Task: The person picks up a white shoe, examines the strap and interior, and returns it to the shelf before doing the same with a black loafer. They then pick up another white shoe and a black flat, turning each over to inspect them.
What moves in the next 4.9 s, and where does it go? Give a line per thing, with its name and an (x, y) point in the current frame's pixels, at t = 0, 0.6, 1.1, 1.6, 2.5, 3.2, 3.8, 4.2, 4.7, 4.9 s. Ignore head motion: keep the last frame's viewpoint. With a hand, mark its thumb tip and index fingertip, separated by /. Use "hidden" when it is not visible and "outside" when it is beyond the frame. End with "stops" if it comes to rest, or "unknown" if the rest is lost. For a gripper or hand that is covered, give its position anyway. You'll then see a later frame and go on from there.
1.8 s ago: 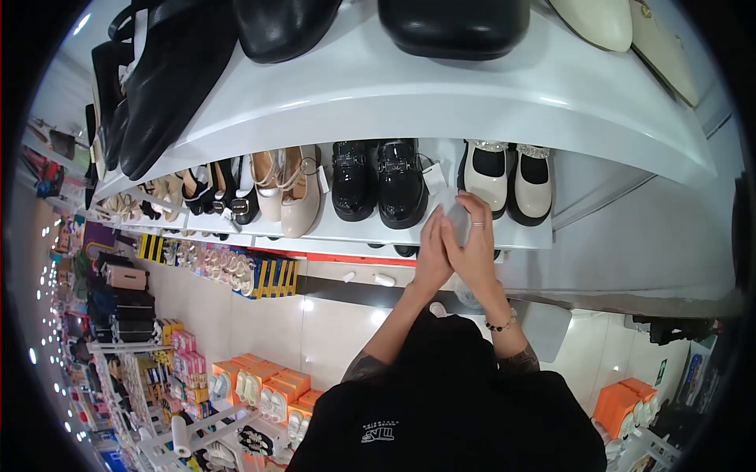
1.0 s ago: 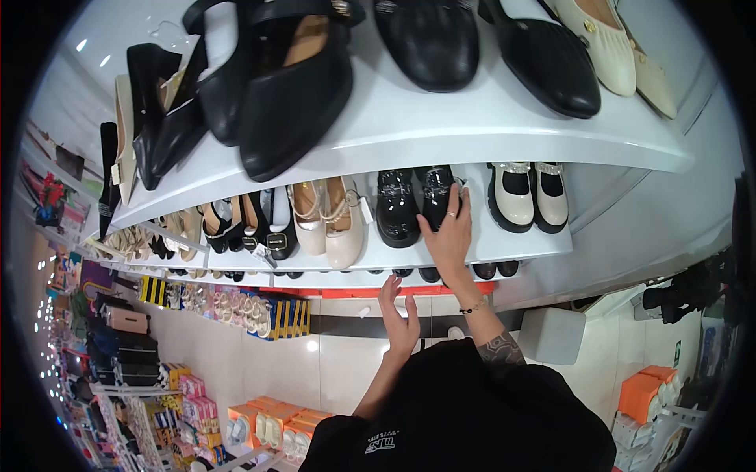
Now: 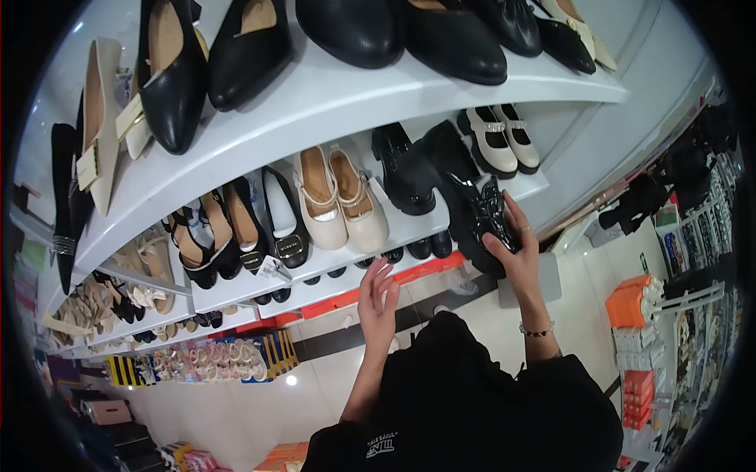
black patent loafer: (468, 198) (387, 284) (364, 313) (408, 283) (528, 229) (519, 244) (487, 261) (412, 317) (368, 349) (362, 341)
left hand: (395, 285)/(379, 261) (396, 321)/(384, 289) (383, 335)/(358, 311) (420, 310)/(389, 292) (504, 255)/(474, 220) (500, 224)/(503, 213) (477, 245)/(488, 242) (392, 308)/(415, 287) (349, 346)/(385, 317) (333, 340)/(371, 312)
right hand: (487, 235)/(507, 193) (449, 320)/(446, 257) (433, 345)/(416, 278) (491, 304)/(466, 231) (571, 257)/(551, 209) (578, 241)/(564, 209) (541, 266)/(536, 245) (493, 301)/(498, 282) (437, 350)/(432, 333) (433, 342)/(428, 330)

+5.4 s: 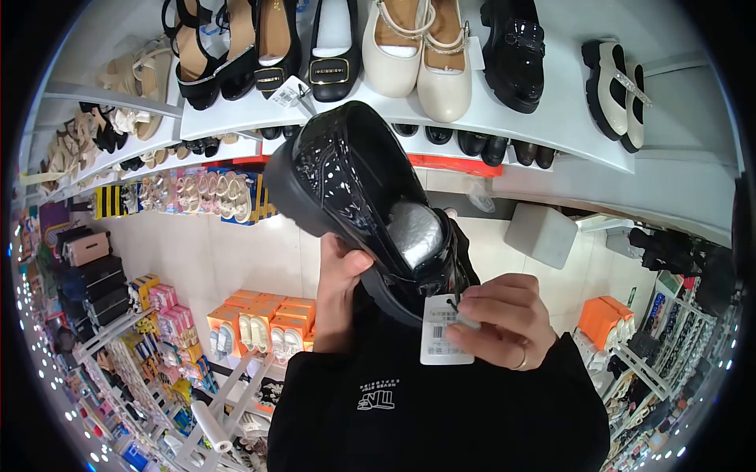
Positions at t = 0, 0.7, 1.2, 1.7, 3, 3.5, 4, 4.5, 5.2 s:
black patent loafer: (366, 212) (359, 237) (342, 225) (334, 233) (328, 258) (332, 254) (379, 230) (439, 199) (613, 143)
left hand: (364, 253)/(369, 201) (322, 226)/(372, 199) (327, 257)/(335, 205) (378, 273)/(347, 229) (334, 269)/(317, 231) (284, 253)/(317, 212) (345, 209)/(399, 192) (406, 203)/(435, 176) (597, 129)/(599, 135)
right hand: (456, 319)/(452, 328) (454, 266)/(464, 245) (491, 222)/(488, 209) (485, 227)/(479, 218) (431, 342)/(481, 258) (426, 354)/(427, 245) (479, 275)/(483, 239) (449, 350)/(473, 341) (619, 212)/(650, 173)

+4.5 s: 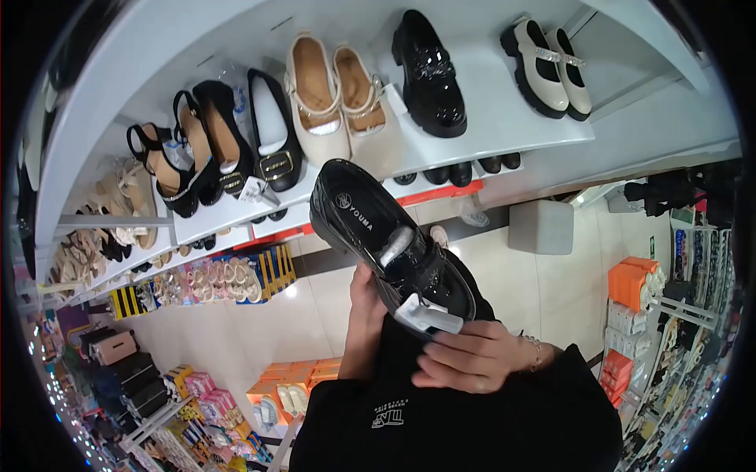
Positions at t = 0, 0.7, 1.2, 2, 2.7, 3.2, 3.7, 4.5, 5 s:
black patent loafer: (393, 248) (566, 122) (527, 112) hidden hidden (502, 76) stops
cream Mary Jane heeled shoe: (317, 100) (317, 100) (317, 100) (317, 100) (317, 100) (317, 100) (317, 100) (317, 100) (322, 115)
left hand: (363, 261)/(385, 228) (522, 124)/(530, 126) (501, 145)/(482, 125) (497, 146)/(485, 131) (497, 189)/(507, 179) (522, 251)/(509, 206) (374, 300)/(364, 275) (363, 245)/(349, 216) (349, 137)/(300, 122)
right hand: (425, 374)/(435, 364) (567, 195)/(592, 139) (502, 110)/(514, 87) (497, 128)/(498, 126) (521, 223)/(498, 198) (462, 216)/(437, 241) (381, 282)/(357, 275) (397, 251)/(396, 231) (359, 164)/(372, 109)

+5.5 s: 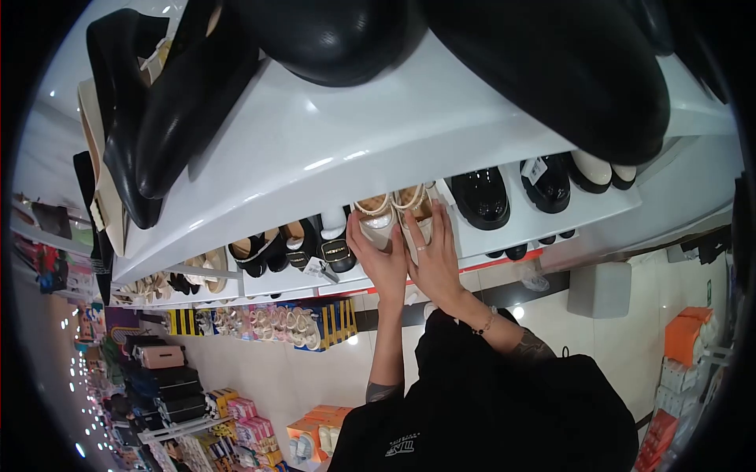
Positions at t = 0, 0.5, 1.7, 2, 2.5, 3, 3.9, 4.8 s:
cream Mary Jane heeled shoe: (376, 216) (372, 203) (452, 319) (455, 328) (453, 289) (433, 328) (422, 344) (433, 349)
white shoe-shaper insert: (378, 223) (378, 221) hidden hidden hidden (368, 329) (389, 301) (450, 368)
left hand: (396, 228)/(356, 213) (401, 215)/(339, 205) (428, 377)/(425, 315) (426, 377)/(432, 324) (472, 354)/(466, 300) (416, 352)/(433, 305) (412, 347)/(442, 316) (404, 302)/(422, 285)
right hand: (408, 247)/(411, 210) (409, 240)/(418, 202) (509, 320)/(506, 264) (504, 314)/(502, 285) (534, 291)/(521, 264) (485, 373)/(516, 322) (505, 329)/(512, 313) (480, 363)/(469, 348)

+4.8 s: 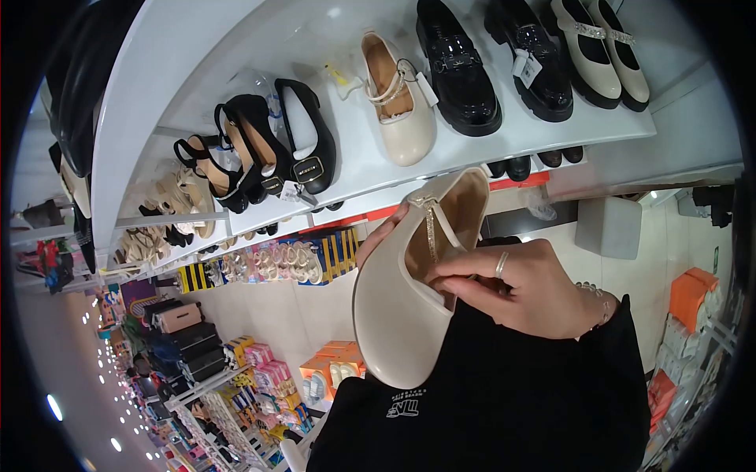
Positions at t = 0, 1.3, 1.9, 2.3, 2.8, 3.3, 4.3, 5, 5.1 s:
cream Mary Jane heeled shoe: (413, 274) (416, 268) (399, 249) (384, 251) (354, 270) (359, 272) (348, 277) (351, 273) (349, 271)
white shoe-shaper insert: (432, 297) (413, 303) (378, 232) (363, 228) (309, 263) (312, 264) (320, 318) (348, 331) (350, 326)
left hand: (374, 217)/(397, 198) (377, 225)/(400, 203) (404, 284)/(406, 220) (368, 292)/(395, 224) (345, 311)/(371, 252) (342, 308)/(374, 262) (323, 309)/(367, 255) (333, 302)/(366, 257) (334, 299)/(362, 261)
right hand: (457, 292)/(441, 271) (490, 304)/(487, 278) (447, 262)/(425, 241) (376, 272)/(328, 240) (332, 270)/(299, 257) (343, 280)/(306, 262) (348, 345)/(306, 292) (377, 338)/(328, 309) (371, 342)/(331, 298)

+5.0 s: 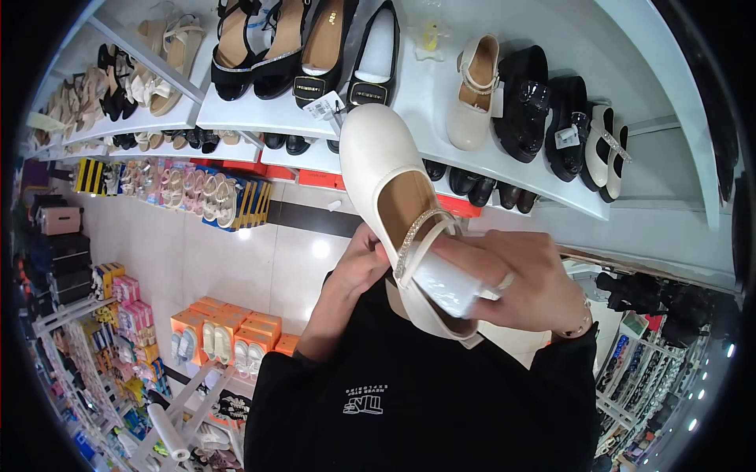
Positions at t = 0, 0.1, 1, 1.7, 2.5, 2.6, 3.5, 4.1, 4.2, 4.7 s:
cream Mary Jane heeled shoe: (404, 222) (397, 219) (392, 236) (401, 233) (441, 266) (441, 268) (414, 261) (479, 176) (487, 142) (436, 87)
white shoe-shaper insert: (446, 282) (468, 274) (529, 242) (443, 280) (450, 252) (447, 244) (421, 264) (434, 161) (436, 146) (440, 84)
left hand: (385, 248)/(410, 212) (377, 245)/(402, 215) (373, 258)/(400, 220) (386, 266)/(409, 230) (426, 297)/(443, 261) (423, 293)/(446, 263) (418, 266)/(412, 216) (443, 183)/(467, 177) (435, 160)/(467, 140) (398, 88)/(411, 64)
right hand: (468, 295)/(450, 250) (479, 296)/(466, 237) (512, 264)/(554, 224) (468, 297)/(465, 266) (445, 264)/(468, 224) (447, 261)/(474, 224) (526, 248)/(506, 215) (474, 240)/(521, 161) (476, 196)/(519, 132) (418, 90)/(463, 61)

